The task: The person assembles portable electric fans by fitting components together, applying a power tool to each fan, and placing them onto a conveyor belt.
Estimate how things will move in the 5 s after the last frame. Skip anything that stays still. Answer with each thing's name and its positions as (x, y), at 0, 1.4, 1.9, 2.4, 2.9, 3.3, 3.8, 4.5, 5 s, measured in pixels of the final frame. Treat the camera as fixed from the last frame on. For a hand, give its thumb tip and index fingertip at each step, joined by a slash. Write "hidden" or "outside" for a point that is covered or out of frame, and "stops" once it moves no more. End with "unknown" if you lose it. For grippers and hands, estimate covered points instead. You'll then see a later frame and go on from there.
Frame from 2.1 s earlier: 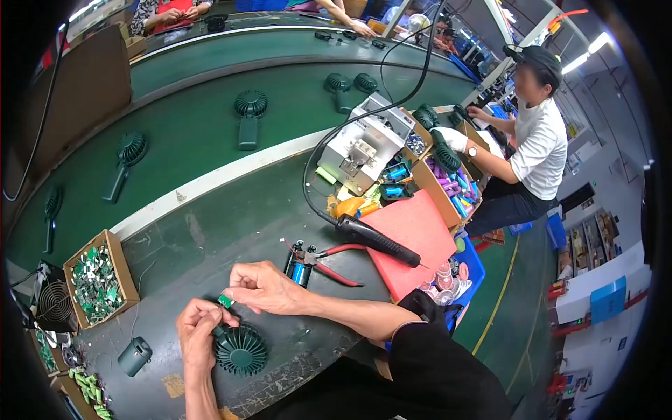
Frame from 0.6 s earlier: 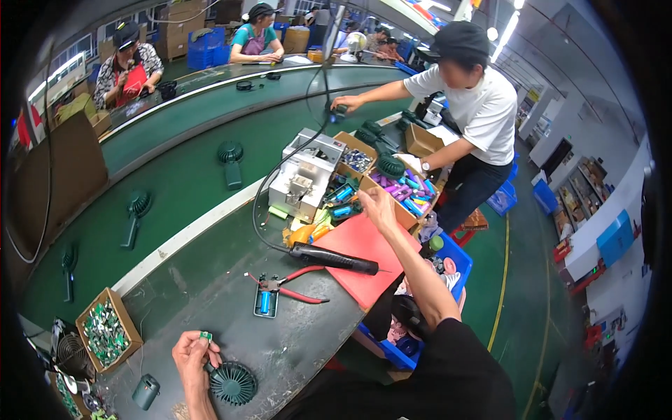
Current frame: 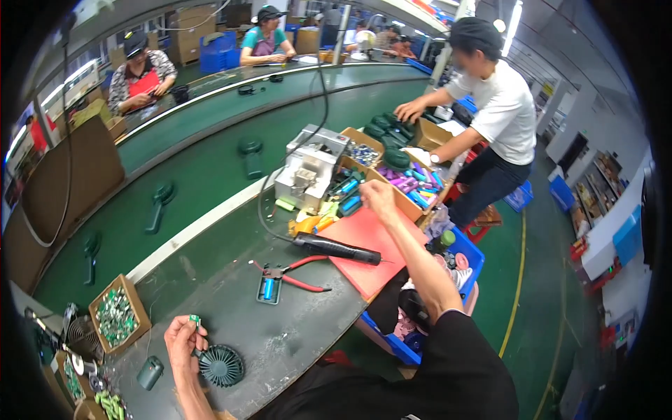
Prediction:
black corded electric screwdriver: (338, 249) (373, 132) (364, 127) (357, 123) (361, 138) (369, 140) (371, 140) (345, 130) (390, 124)
partly assembled green fan with circuit board: (218, 361) (166, 371) stops
dark green handheld fan: (251, 157) (251, 157) (264, 148) (202, 162) (208, 163) (179, 254) (204, 254) (205, 262) (205, 267)
dark green handheld fan: (160, 205) (160, 205) (160, 205) (182, 184) (203, 167) (165, 259) (170, 270) hidden hidden
dark green handheld fan: (91, 255) (91, 255) (91, 255) (91, 255) (91, 255) (91, 255) (91, 255) (135, 212) (211, 185)
left hand: (190, 322)/(193, 322) (267, 170)/(258, 174) (255, 163)/(246, 158) (188, 186)/(184, 166) (192, 189)/(187, 175) (177, 289)/(161, 278) (220, 281)/(192, 278) (132, 219)/(126, 217) (184, 224)/(185, 219)
right hand: (362, 186)/(362, 193) (373, 116)/(366, 110) (342, 128)/(347, 118) (338, 122)/(341, 116) (362, 124)/(356, 114) (372, 119)/(361, 108) (370, 125)/(364, 112) (355, 117)/(317, 122) (409, 109)/(370, 101)

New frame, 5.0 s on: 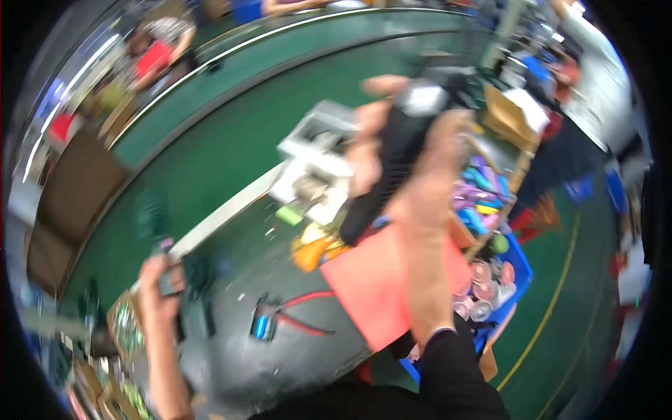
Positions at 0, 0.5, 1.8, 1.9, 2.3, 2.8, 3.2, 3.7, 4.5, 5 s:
black corded electric screwdriver: (404, 147) (296, 151) (244, 184) (230, 200) (213, 214) (205, 227) (198, 234) (257, 178) (260, 170) (241, 191)
dark green handheld fan: (160, 241) (199, 255) (231, 239) (231, 238) (229, 239) (244, 282) (248, 232) (235, 240) (221, 238) (219, 240)
left hand: (158, 263)/(162, 251) (234, 280)/(220, 264) (268, 272)/(265, 258) (269, 271)/(265, 258) (268, 271)/(264, 256) (257, 275)/(258, 264) (260, 277)/(258, 265) (258, 268)/(258, 259) (259, 266)/(255, 256) (256, 265)/(253, 255)
right hand: (447, 113)/(368, 91) (295, 133)/(290, 97) (240, 181)/(239, 143) (226, 209)/(233, 153) (203, 233)/(219, 170) (183, 249)/(194, 210) (178, 255)/(187, 222) (218, 208)/(227, 168) (248, 159)/(248, 139) (215, 209)/(228, 163)

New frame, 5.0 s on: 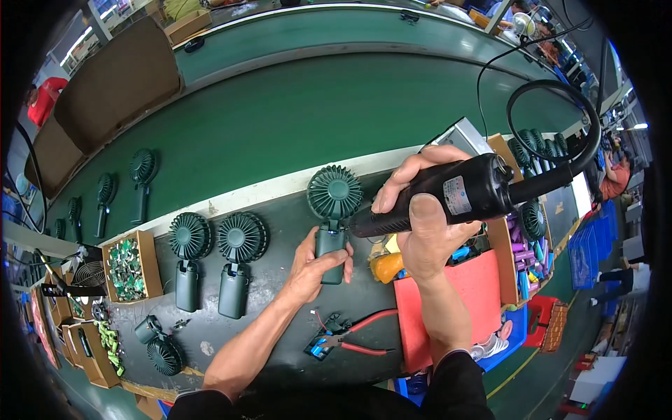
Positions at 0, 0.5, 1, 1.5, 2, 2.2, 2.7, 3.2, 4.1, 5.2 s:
black corded electric screwdriver: (439, 196) (356, 166) (309, 158) (334, 177) (534, 213) (528, 219) (545, 168) (538, 169) (478, 176) (332, 196)
dark green handheld fan: (333, 217) (312, 265) (330, 224) (327, 219) (353, 152) (341, 105) hidden hidden (397, 92) (397, 92)
dark green handheld fan: (143, 182) (143, 182) (143, 182) (143, 182) (143, 182) (143, 182) (197, 150) (221, 154) (359, 224) (354, 280)
left hand: (345, 254)/(341, 239) (325, 248)/(323, 233) (310, 246)/(315, 233) (302, 243)/(308, 233) (356, 188)/(339, 163) (349, 145)/(327, 115) (186, 159)/(172, 144) (201, 151)/(198, 153) (357, 259)/(352, 240) (331, 258)/(336, 251)
right hand: (387, 196)/(430, 149) (326, 187)/(367, 145) (286, 192)/(329, 153) (305, 202)/(357, 168) (564, 202)/(541, 161) (563, 221)/(543, 162) (542, 187)/(535, 158) (542, 184)/(532, 137) (479, 148)/(471, 133) (309, 220)/(346, 169)

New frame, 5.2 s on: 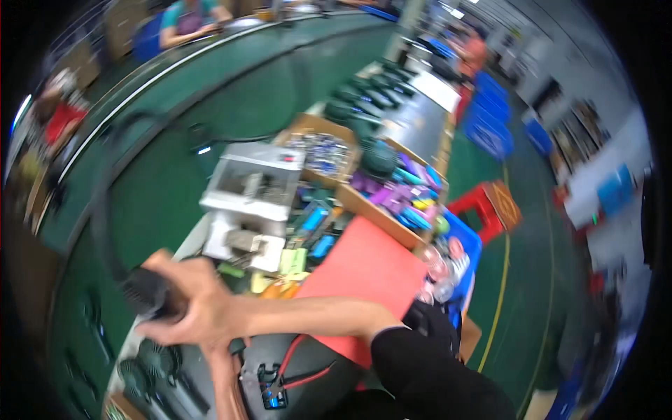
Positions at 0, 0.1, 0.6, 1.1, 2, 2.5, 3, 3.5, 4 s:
black corded electric screwdriver: (160, 296) (147, 297) (137, 331) (276, 161) (214, 245) (222, 231) (157, 266) (153, 271) (166, 223)
dark green handheld fan: (233, 341) (233, 286) (230, 293) (191, 303) (187, 305) (195, 296) (255, 325) (249, 297) (191, 165)
left hand: (234, 321)/(237, 310) (228, 318)/(229, 310) (218, 323)/(216, 313) (228, 317)/(221, 298) (237, 312)/(229, 300) (240, 307)/(233, 298) (221, 318)/(216, 302) (213, 313)/(211, 301) (169, 261)/(168, 254)
right hand: (159, 323)/(154, 270) (142, 329)/(148, 285) (142, 355)/(145, 307) (222, 182)/(232, 146) (186, 267)/(185, 209) (185, 268)/(182, 221) (144, 301)/(159, 253) (141, 310)/(155, 257) (146, 267)/(178, 207)

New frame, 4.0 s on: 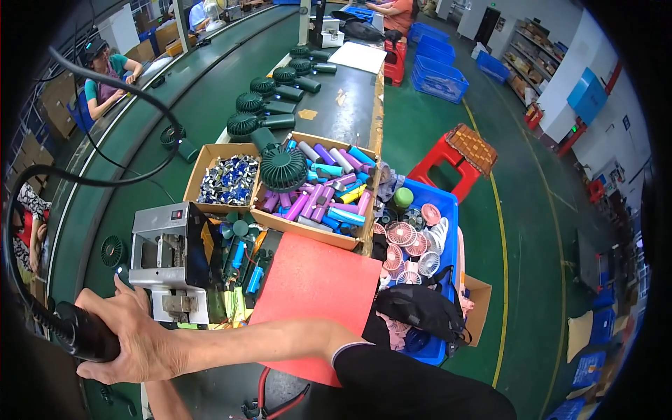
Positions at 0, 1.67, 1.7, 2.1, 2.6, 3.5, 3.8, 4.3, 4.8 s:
black corded electric screwdriver: (89, 333) (119, 277) (120, 277) (123, 315) (122, 361) (118, 378) (115, 378) (118, 402) (115, 286)
dark green handheld fan: (117, 259) (140, 184) stops
dark green handheld fan: hidden (149, 374) (148, 375) (148, 378) (149, 378) (178, 350) (175, 352) (174, 356) (159, 369)
left hand: (146, 338)/(145, 332) (206, 367)/(194, 356) (206, 367)/(193, 356) (207, 365)/(196, 355) (208, 363)/(198, 351) (206, 372)/(201, 361) (206, 378)/(201, 364) (207, 379)/(209, 369) (202, 371)/(193, 361)
right hand: (93, 364)/(90, 321) (104, 288)/(103, 272) (102, 284)/(104, 270) (99, 299)/(100, 285) (122, 374)/(100, 329) (125, 404)/(111, 369) (123, 404)/(108, 369) (128, 415)/(114, 388) (105, 305)/(98, 287)

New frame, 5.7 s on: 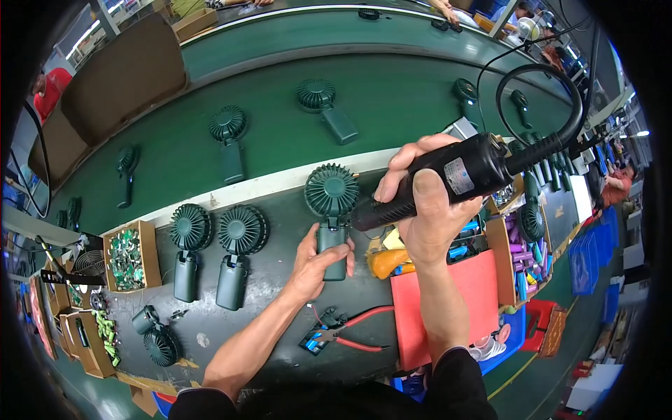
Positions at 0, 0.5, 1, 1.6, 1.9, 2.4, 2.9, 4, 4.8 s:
black corded electric screwdriver: (436, 184) (411, 182) (366, 173) (491, 155) (490, 159) (545, 182) (480, 160) (425, 200) (407, 209)
dark green handheld fan: (332, 214) (331, 216) (345, 258) (450, 88) (463, 105) (447, 95) stops
dark green handheld fan: (324, 107) (324, 107) (324, 107) (324, 107) (324, 107) (393, 114) (351, 218) (337, 211) (340, 209)
left hand: (348, 248)/(342, 230) (349, 248)/(344, 236) (335, 248)/(333, 230) (404, 124)/(393, 118) (422, 117)/(405, 109) (364, 121)/(347, 114) (347, 244)/(342, 229) (355, 247)/(353, 231) (347, 255)/(343, 238)
right hand: (400, 169)/(429, 142) (371, 179)/(390, 156) (331, 192)/(362, 153) (471, 152)/(506, 125) (468, 153)/(485, 125) (521, 159)/(523, 149) (444, 145)/(462, 136) (418, 208)/(428, 147) (327, 223)/(362, 177)

